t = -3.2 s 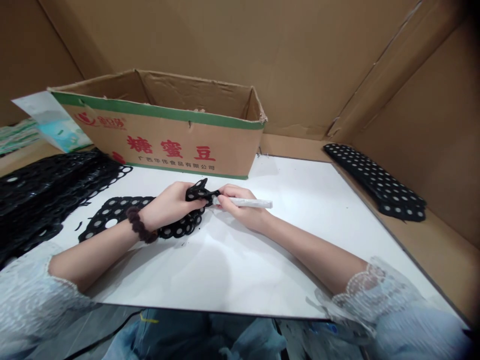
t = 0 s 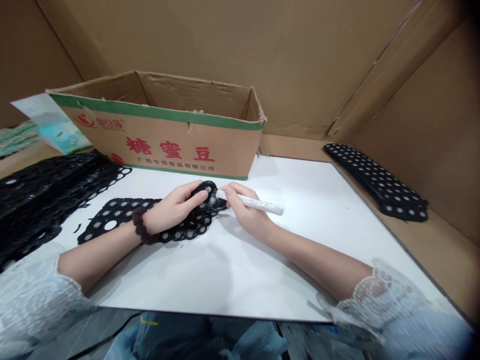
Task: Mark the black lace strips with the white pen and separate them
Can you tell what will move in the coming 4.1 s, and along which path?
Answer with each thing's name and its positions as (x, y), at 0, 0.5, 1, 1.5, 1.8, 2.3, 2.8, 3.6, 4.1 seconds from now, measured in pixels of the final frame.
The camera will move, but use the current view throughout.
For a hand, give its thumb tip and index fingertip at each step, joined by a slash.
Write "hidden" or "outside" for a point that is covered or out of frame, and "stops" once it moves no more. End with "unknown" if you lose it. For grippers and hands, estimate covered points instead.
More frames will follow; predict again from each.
white pen: (250, 202) (247, 204) (240, 203) (252, 191) (250, 193) (247, 201) (250, 200) (239, 204) (247, 191)
left hand: (211, 191)/(214, 196) (209, 192)/(197, 204) (212, 199)/(200, 210) (208, 192)/(210, 181) (207, 192)/(208, 182) (207, 196)/(212, 186) (212, 197)/(212, 193) (210, 200)/(195, 214) (209, 196)/(207, 194)
right hand: (227, 188)/(219, 199) (222, 189)/(227, 204) (220, 186)/(230, 200) (229, 179)/(233, 201) (230, 179)/(230, 202) (223, 188)/(228, 207) (228, 185)/(232, 203) (223, 188)/(232, 202) (225, 182)/(228, 196)

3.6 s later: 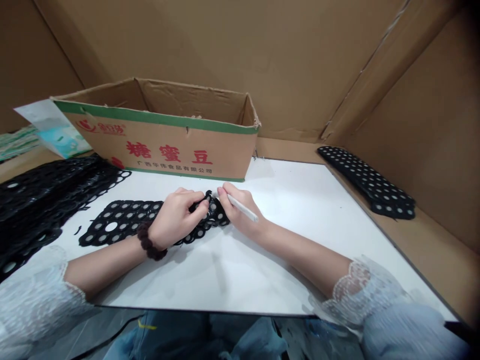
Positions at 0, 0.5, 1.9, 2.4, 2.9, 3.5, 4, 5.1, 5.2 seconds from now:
white pen: (236, 204) (244, 192) (244, 200) (241, 207) (234, 218) (232, 224) (241, 217) (245, 208) (244, 208)
left hand: (209, 201)/(194, 215) (207, 197)/(205, 195) (209, 202)/(210, 194) (207, 195)/(208, 190) (199, 202)/(204, 189) (196, 205)/(204, 190) (209, 197)/(206, 191) (206, 200)/(202, 206) (205, 200)/(201, 205)
right hand: (221, 189)/(229, 202) (223, 183)/(226, 197) (223, 190)/(220, 194) (219, 196)/(209, 193) (214, 205)/(203, 196) (214, 207)/(202, 197) (221, 201)/(215, 192) (223, 195)/(222, 205) (222, 196)/(222, 206)

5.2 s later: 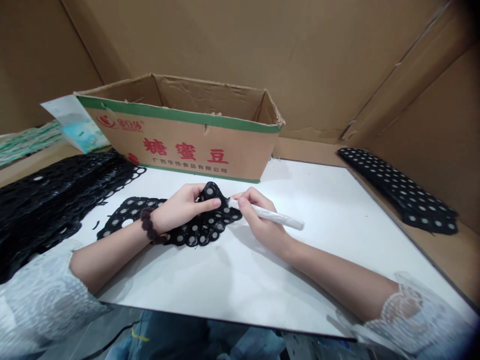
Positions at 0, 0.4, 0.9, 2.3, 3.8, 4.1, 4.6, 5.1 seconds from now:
white pen: (265, 213) (266, 213) (270, 214) (261, 200) (265, 203) (263, 205) (260, 215) (267, 211)
left hand: (223, 202)/(217, 207) (224, 204)/(219, 205) (222, 201)/(219, 209) (222, 202)/(213, 192) (222, 206)/(224, 195) (220, 206)/(222, 198) (213, 200)/(216, 191) (216, 189)/(217, 195)

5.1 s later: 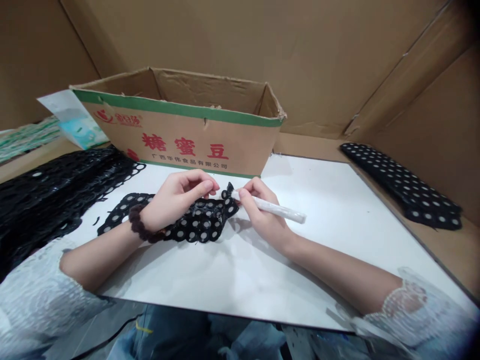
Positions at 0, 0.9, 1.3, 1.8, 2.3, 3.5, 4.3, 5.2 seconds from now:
white pen: (268, 206) (266, 228) (264, 226) (295, 194) (279, 199) (290, 218) (287, 233) (273, 239)
left hand: (216, 184)/(217, 191) (226, 204)/(216, 222) (227, 208)/(217, 220) (219, 212)/(227, 212) (236, 233)/(241, 227) (247, 227)/(250, 204) (244, 226)/(241, 220) (240, 223)/(240, 224)
right hand: (243, 190)/(246, 200) (225, 214)/(228, 213) (235, 204)/(229, 206) (270, 194)/(275, 193) (266, 209)/(269, 204) (269, 225)/(274, 232) (263, 226)/(265, 231) (253, 217)/(256, 220)

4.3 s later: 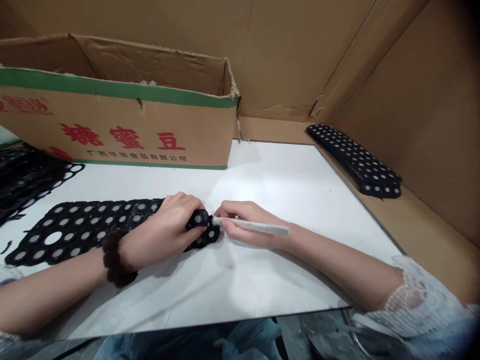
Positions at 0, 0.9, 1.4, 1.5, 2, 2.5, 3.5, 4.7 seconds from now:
white pen: (250, 226) (238, 234) (255, 214) (254, 213) (254, 211) (255, 211) (242, 218) (255, 217)
left hand: (206, 224)/(204, 218) (199, 222)/(201, 223) (207, 206)/(201, 211) (207, 206)/(201, 210) (206, 205)/(201, 210) (208, 205)/(201, 211) (204, 209)/(201, 212) (210, 207)/(204, 214)
right hand: (224, 223)/(227, 227) (214, 214)/(218, 216) (227, 207)/(231, 217) (226, 207)/(231, 217) (226, 206)/(232, 215) (225, 206)/(230, 216) (218, 203)/(224, 211) (228, 210)/(227, 218)

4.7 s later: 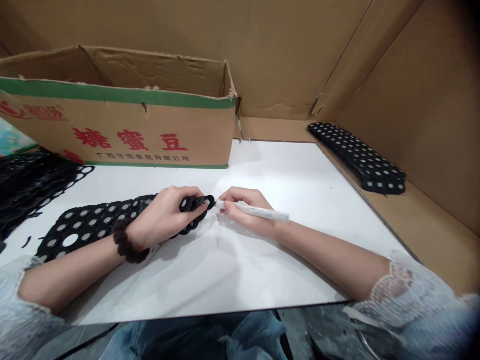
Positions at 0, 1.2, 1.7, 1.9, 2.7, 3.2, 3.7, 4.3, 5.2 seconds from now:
white pen: (253, 211) (255, 212) (251, 212) (251, 212) (253, 204) (253, 190) (252, 185) stops
black lace strip: (130, 224) (131, 224) (131, 224) (131, 224) (131, 223) (125, 223) (123, 224) (106, 227) (109, 225)
left hand: (211, 203)/(206, 210) (207, 201)/(196, 214) (207, 203)/(202, 214) (207, 204)/(202, 214) (210, 196)/(196, 209) (198, 179)/(199, 198) (198, 182)/(190, 194) (188, 182)/(185, 200) (185, 180)/(193, 174)
right hand: (228, 205)/(227, 214) (229, 199)/(229, 208) (224, 204)/(224, 211) (224, 204)/(225, 211) (230, 189)/(235, 193) (257, 176)/(247, 176) (213, 207)/(213, 201) (190, 192)/(199, 197) (200, 198)/(209, 209)

